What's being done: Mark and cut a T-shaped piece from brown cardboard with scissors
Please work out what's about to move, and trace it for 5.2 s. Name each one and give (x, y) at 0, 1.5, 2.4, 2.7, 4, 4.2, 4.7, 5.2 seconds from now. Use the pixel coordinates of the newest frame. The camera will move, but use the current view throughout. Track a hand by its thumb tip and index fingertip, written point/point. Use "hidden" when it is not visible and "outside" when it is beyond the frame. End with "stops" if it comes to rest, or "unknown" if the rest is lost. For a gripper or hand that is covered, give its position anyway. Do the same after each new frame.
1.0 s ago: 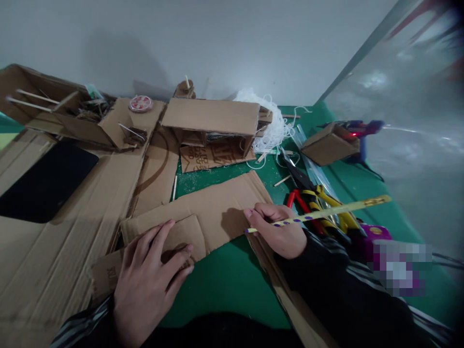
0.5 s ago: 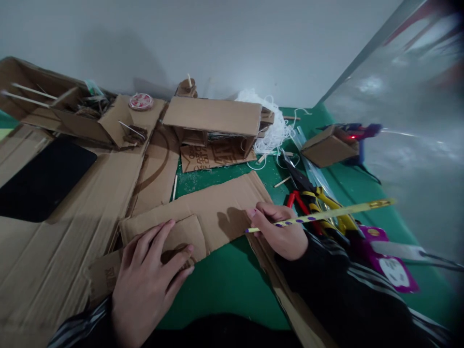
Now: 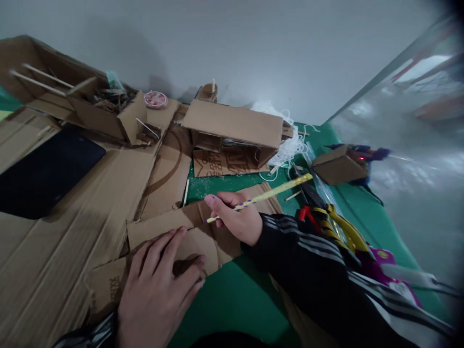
yellow patterned pencil: (261, 197) (259, 196) (351, 275) (308, 272) (308, 282) (355, 287) (300, 193) (290, 185)
small printed cardboard piece: (154, 269) (154, 264) (161, 273) (163, 277) (201, 247) stops
large L-shaped cardboard sheet: (236, 232) (236, 232) (236, 232) (243, 218) (255, 207) (253, 223) stops
right hand: (205, 194)/(214, 217) (210, 200)/(231, 215) (279, 220)/(268, 226) (278, 231)/(264, 218) (276, 243)/(260, 223) (283, 229)/(273, 238) (245, 184)/(253, 208) (244, 187)/(262, 206)

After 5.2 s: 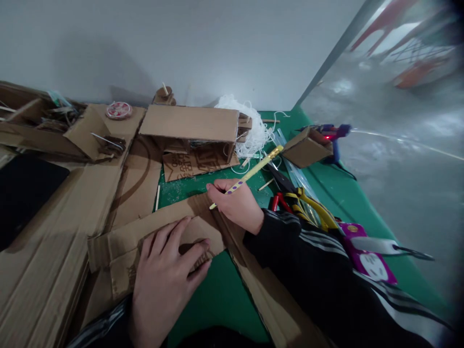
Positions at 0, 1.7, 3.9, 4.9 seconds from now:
yellow patterned pencil: (248, 176) (287, 181) (282, 253) (269, 244)
small printed cardboard piece: (167, 251) (82, 234) hidden (54, 206)
large L-shaped cardboard sheet: (214, 217) (214, 217) outside (155, 138)
left hand: (202, 253)/(207, 246) (103, 242)/(92, 206) outside/(33, 195) (140, 184)/(156, 169)
right hand: (207, 184)/(224, 201) (237, 165)/(231, 192) (277, 215)/(258, 206) (308, 206)/(297, 200)

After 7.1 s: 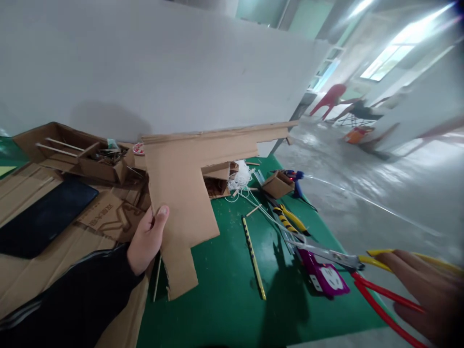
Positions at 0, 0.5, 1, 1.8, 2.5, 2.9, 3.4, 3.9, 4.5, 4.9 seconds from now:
large L-shaped cardboard sheet: (179, 179) (175, 177) (176, 176) (173, 175) (172, 177) (156, 161) (138, 133) (176, 149) (172, 150) (168, 148)
red and yellow scissors: hidden hidden hidden (261, 202) hidden hidden hidden hidden (206, 275) (205, 275)
left hand: (165, 207)/(169, 195) (164, 206)/(167, 197) (164, 207)/(167, 196) (158, 205)/(165, 194) (159, 205)/(166, 195) (141, 194)/(151, 184) (125, 172)/(134, 159) (160, 181)/(166, 169) (154, 182)/(161, 171) (152, 181)/(159, 170)

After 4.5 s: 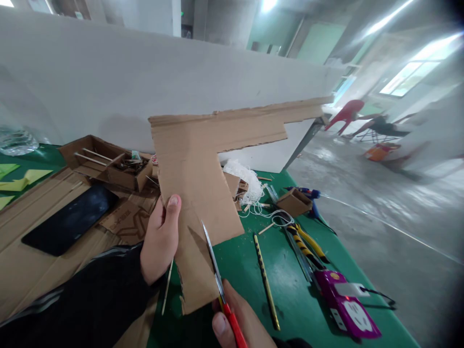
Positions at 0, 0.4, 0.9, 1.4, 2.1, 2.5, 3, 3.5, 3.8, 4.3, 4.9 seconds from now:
red and yellow scissors: (221, 293) (220, 293) (221, 292) (222, 291) (225, 285) (225, 282) (227, 282) (227, 283) (228, 281) (230, 279) (229, 276)
left hand: (175, 195)/(180, 184) (173, 194)/(178, 183) (174, 196)/(176, 185) (173, 196)/(176, 186) (181, 200)/(182, 188) (181, 201)/(182, 189) (179, 200)/(183, 191) (181, 202)/(183, 190) (183, 202)/(187, 192) (183, 203)/(186, 191) (190, 205)/(196, 201)
right hand: (211, 315)/(205, 300) (208, 311)/(204, 298) (206, 301)/(205, 307) (205, 305)/(209, 313) (216, 294)/(208, 304) (212, 288)/(211, 304) (208, 305)/(208, 299) (211, 289)/(212, 294) unknown

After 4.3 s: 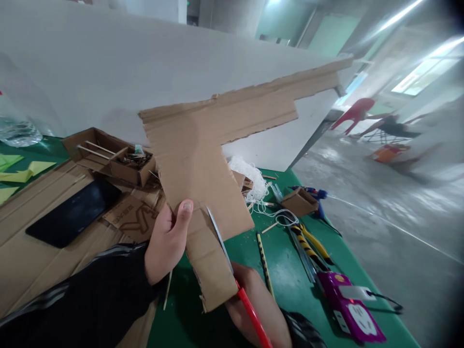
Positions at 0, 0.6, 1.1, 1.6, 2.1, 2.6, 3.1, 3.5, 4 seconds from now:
left hand: (188, 200)/(191, 187) (196, 202)/(201, 198) (198, 204)/(205, 202) (198, 203)/(205, 200) (199, 206)/(206, 204) (200, 207)/(206, 202) (195, 203)/(202, 199) (193, 202)/(197, 194) (197, 203)/(202, 198)
right hand: (218, 286)/(214, 287) (216, 283)/(214, 287) (214, 288)/(215, 285) (212, 283)/(211, 282) (215, 282)/(218, 287) (220, 285)/(222, 287) (217, 279)/(217, 286) (215, 277)/(217, 285) (212, 284)/(218, 290)

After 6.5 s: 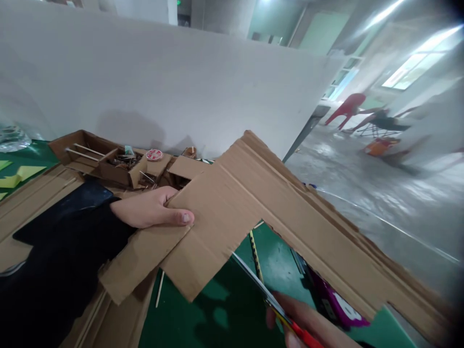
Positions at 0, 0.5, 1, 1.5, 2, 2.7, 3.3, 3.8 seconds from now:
large L-shaped cardboard sheet: (231, 206) (229, 213) (230, 212) (230, 215) (231, 218) (229, 215) stops
left hand: (193, 218)/(195, 221) (195, 225)/(193, 225) (195, 226)/(197, 227) (199, 225)/(204, 225) (199, 231)/(204, 227) (199, 231)/(207, 222) (199, 230)/(207, 221) (199, 231)/(205, 225)

